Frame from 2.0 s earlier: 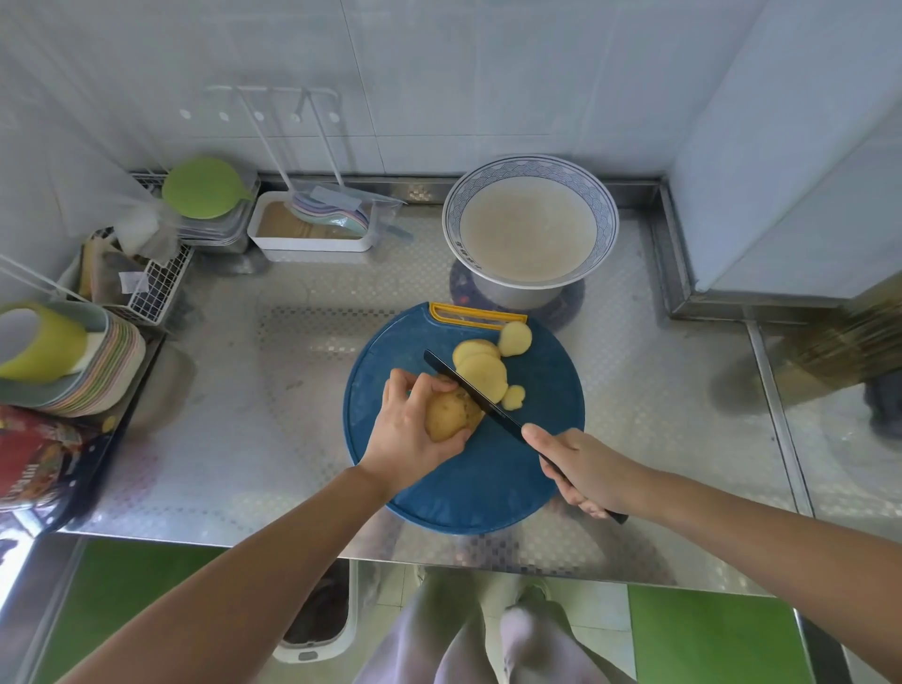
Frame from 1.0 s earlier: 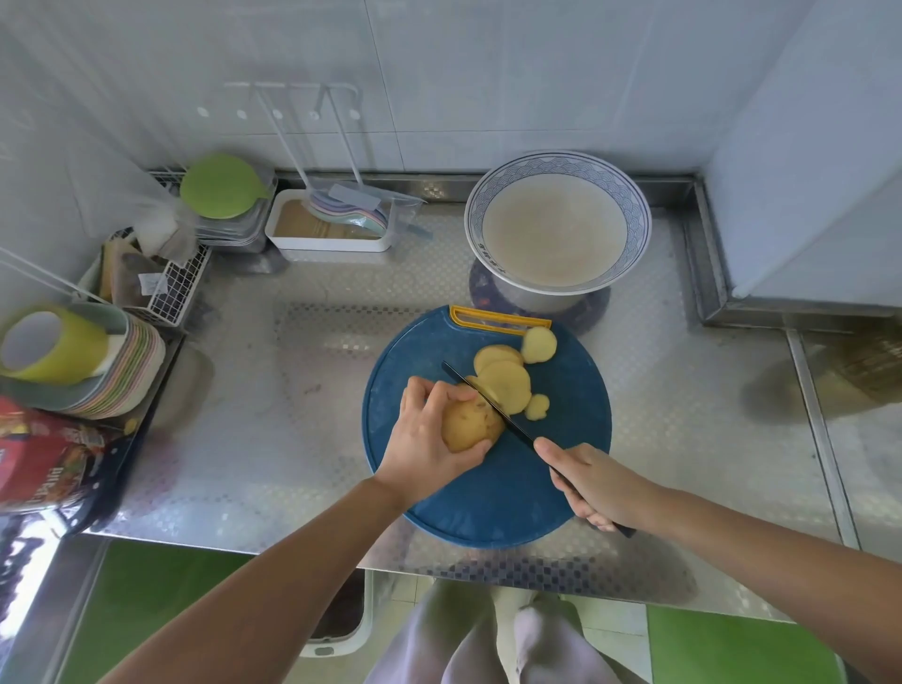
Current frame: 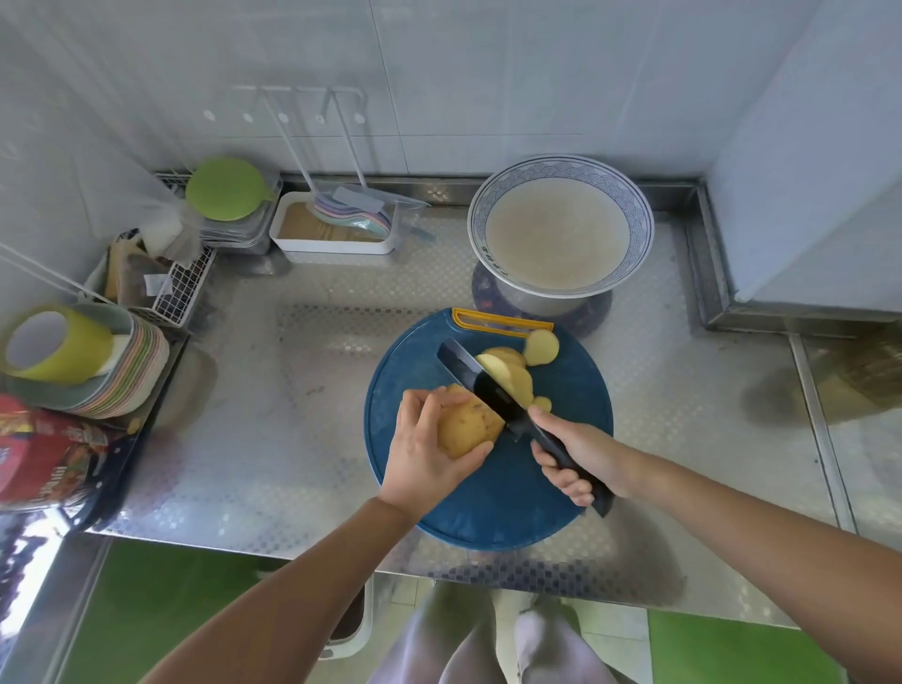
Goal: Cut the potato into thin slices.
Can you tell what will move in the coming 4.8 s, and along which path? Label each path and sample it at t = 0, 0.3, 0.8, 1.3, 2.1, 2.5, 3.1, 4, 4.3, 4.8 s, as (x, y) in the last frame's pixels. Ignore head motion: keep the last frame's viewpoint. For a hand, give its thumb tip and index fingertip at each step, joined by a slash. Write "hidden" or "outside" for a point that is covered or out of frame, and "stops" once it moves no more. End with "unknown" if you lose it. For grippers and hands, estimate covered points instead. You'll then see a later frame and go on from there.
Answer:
black kitchen knife: (514, 416) (535, 409) (538, 438) (530, 449) (543, 436) (528, 427) (510, 418) (525, 439) (518, 441) (499, 427)
right hand: (527, 406)/(553, 464) (555, 397)/(580, 461) (555, 437)/(598, 492) (557, 462)/(606, 501) (556, 432)/(597, 490) (538, 421)/(580, 480) (514, 409)/(563, 462) (537, 438)/(576, 495) (524, 439)/(559, 495) (502, 423)/(542, 471)

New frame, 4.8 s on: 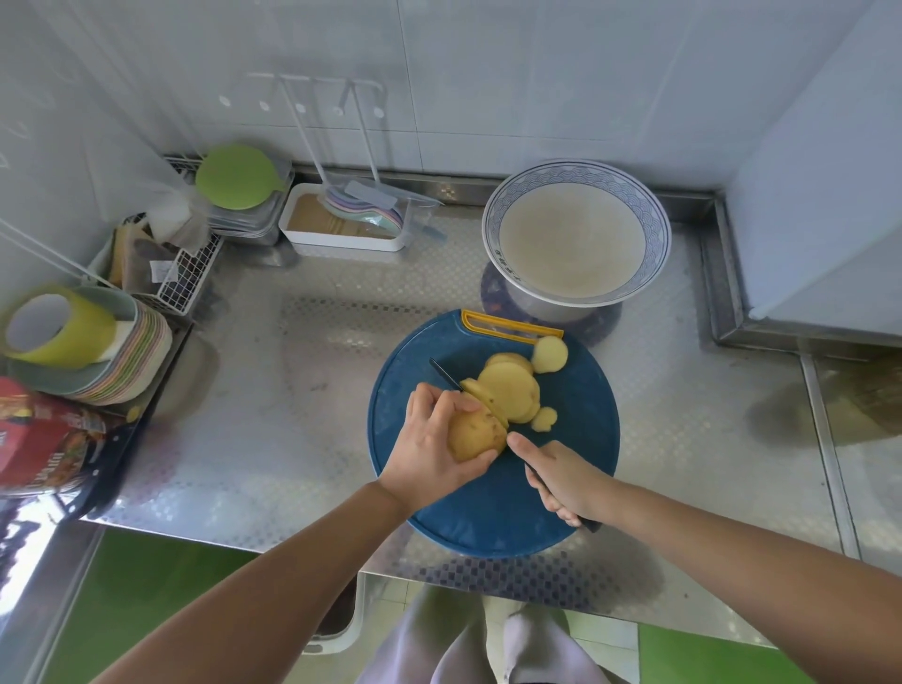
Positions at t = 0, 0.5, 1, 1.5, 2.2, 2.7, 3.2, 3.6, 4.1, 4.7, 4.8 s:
black kitchen knife: (506, 434) (536, 433) (538, 454) (532, 464) (542, 453) (527, 442) (498, 419) (539, 462) (529, 452) (501, 429) (498, 431)
right hand: (509, 431)/(547, 482) (550, 420)/(578, 489) (554, 455)/(599, 519) (546, 478)/(602, 523) (550, 453)/(598, 517) (530, 436)/(580, 499) (500, 410)/(541, 469) (548, 458)/(591, 523) (536, 451)/(580, 514) (503, 429)/(543, 484) (500, 430)/(538, 481)

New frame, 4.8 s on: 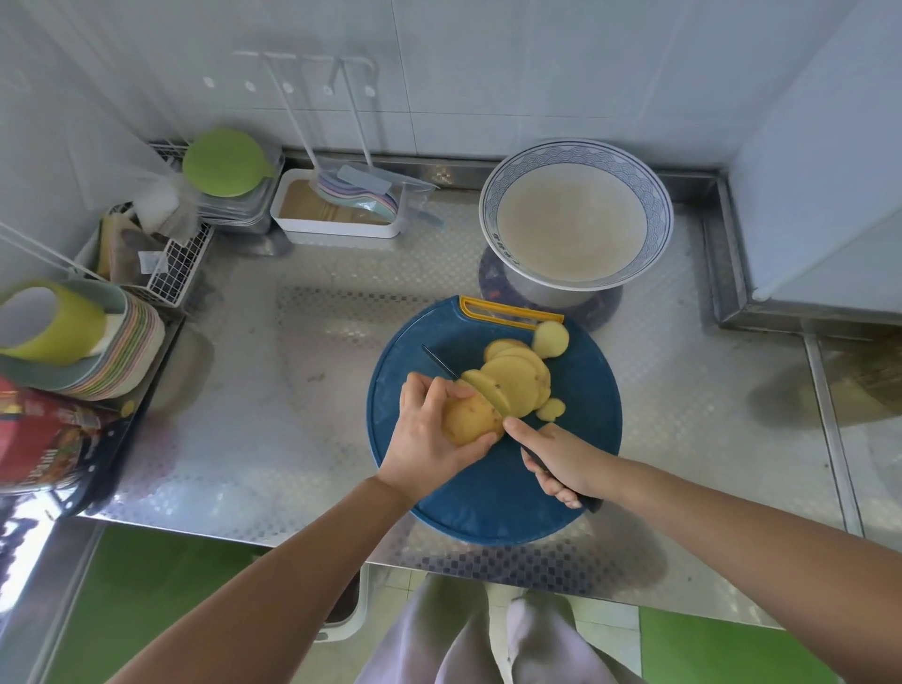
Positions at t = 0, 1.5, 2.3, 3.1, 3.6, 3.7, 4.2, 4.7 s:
black kitchen knife: (499, 417) (532, 443) (532, 461) (532, 447) (513, 432) (510, 431) (502, 430) (526, 452)
potato: (468, 416) (468, 423) (466, 435) (465, 424) stops
right hand: (501, 417)/(540, 467) (546, 445)/(593, 507) (548, 465)/(604, 518) (537, 447)/(582, 512) (515, 418)/(562, 486) (515, 419)/(561, 486) (503, 418)/(545, 486) (528, 440)/(572, 512)

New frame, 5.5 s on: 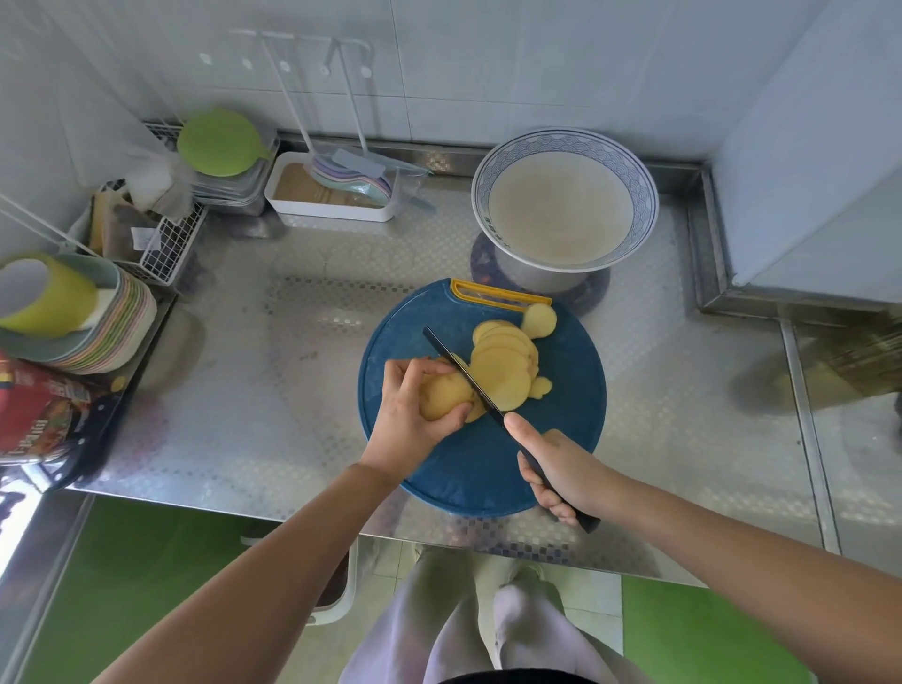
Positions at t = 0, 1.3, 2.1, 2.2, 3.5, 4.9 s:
black kitchen knife: (498, 416) (484, 407) (482, 407) (481, 408) (509, 424) (516, 424)
right hand: (504, 413)/(540, 480) (487, 408)/(516, 472) (485, 404)/(512, 467) (483, 405)/(512, 467) (518, 426)/(552, 492) (524, 420)/(567, 492)

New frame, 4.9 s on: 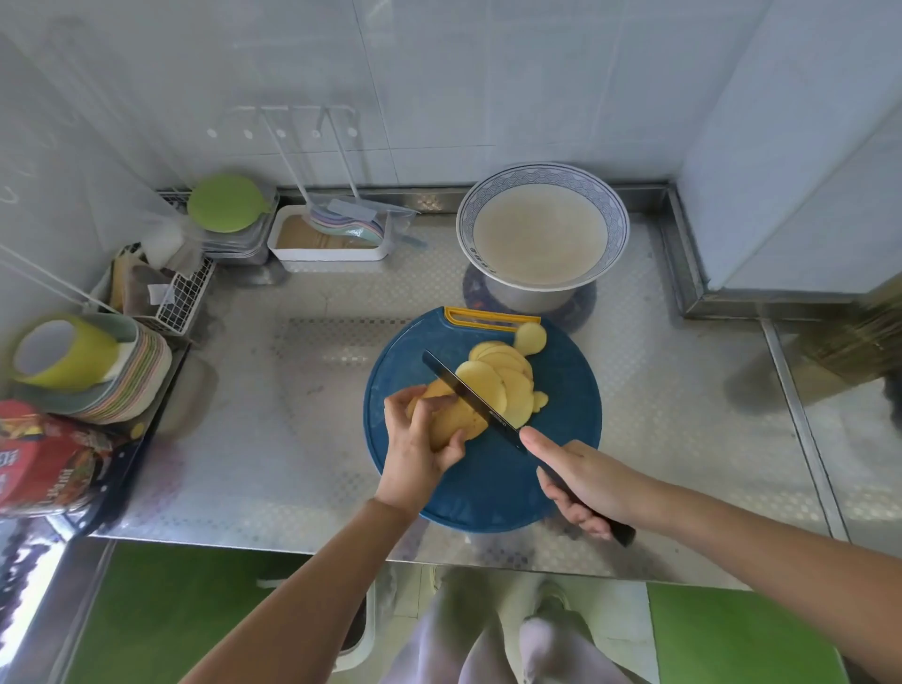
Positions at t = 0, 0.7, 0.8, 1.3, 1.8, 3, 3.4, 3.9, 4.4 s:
black kitchen knife: (510, 433) (492, 428) (484, 421) (470, 414) (501, 438) (481, 427) (512, 464) (500, 449) (492, 428)
right hand: (517, 429)/(565, 494) (491, 419)/(542, 485) (484, 413)/(532, 477) (468, 410)/(513, 461) (504, 438)/(555, 498) (481, 429)/(527, 488) (520, 461)/(560, 526) (508, 454)/(536, 514) (492, 426)/(536, 488)

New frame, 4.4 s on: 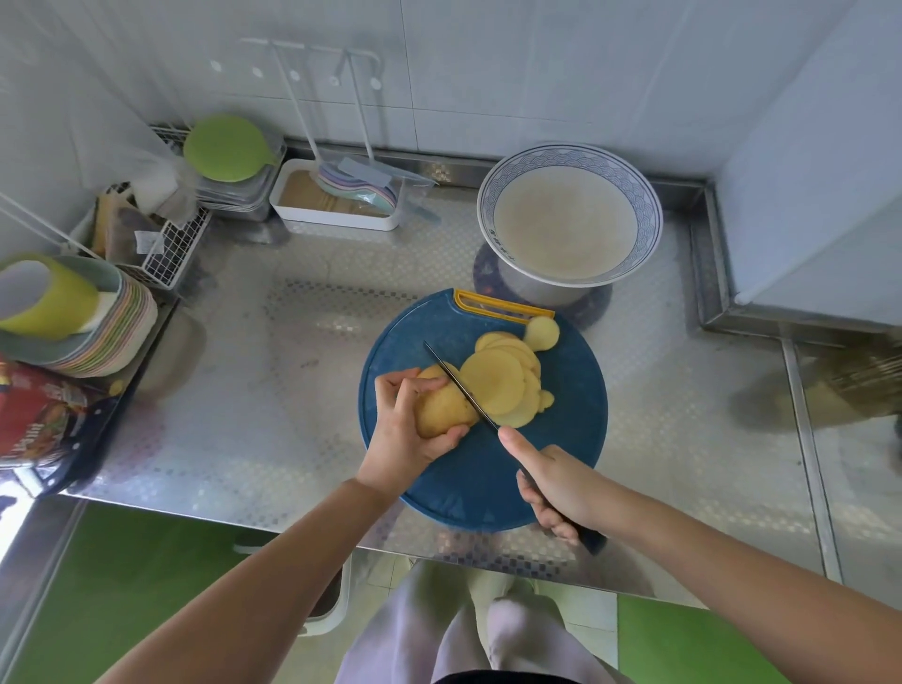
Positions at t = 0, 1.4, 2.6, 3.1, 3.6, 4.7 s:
black kitchen knife: (498, 429) (477, 411) (525, 400) (517, 425) (492, 452) (499, 462)
potato: (443, 403) (442, 401) (431, 410) stops
left hand: (469, 428)/(443, 378) (467, 427)/(443, 379) (446, 427)/(431, 391) (446, 415)/(423, 380) (447, 413)/(415, 380) (440, 402)/(408, 379)
right hand: (498, 427)/(537, 496) (475, 403)/(504, 465) (538, 383)/(554, 463) (520, 423)/(541, 482) (501, 468)/(532, 514) (503, 477)/(534, 528)

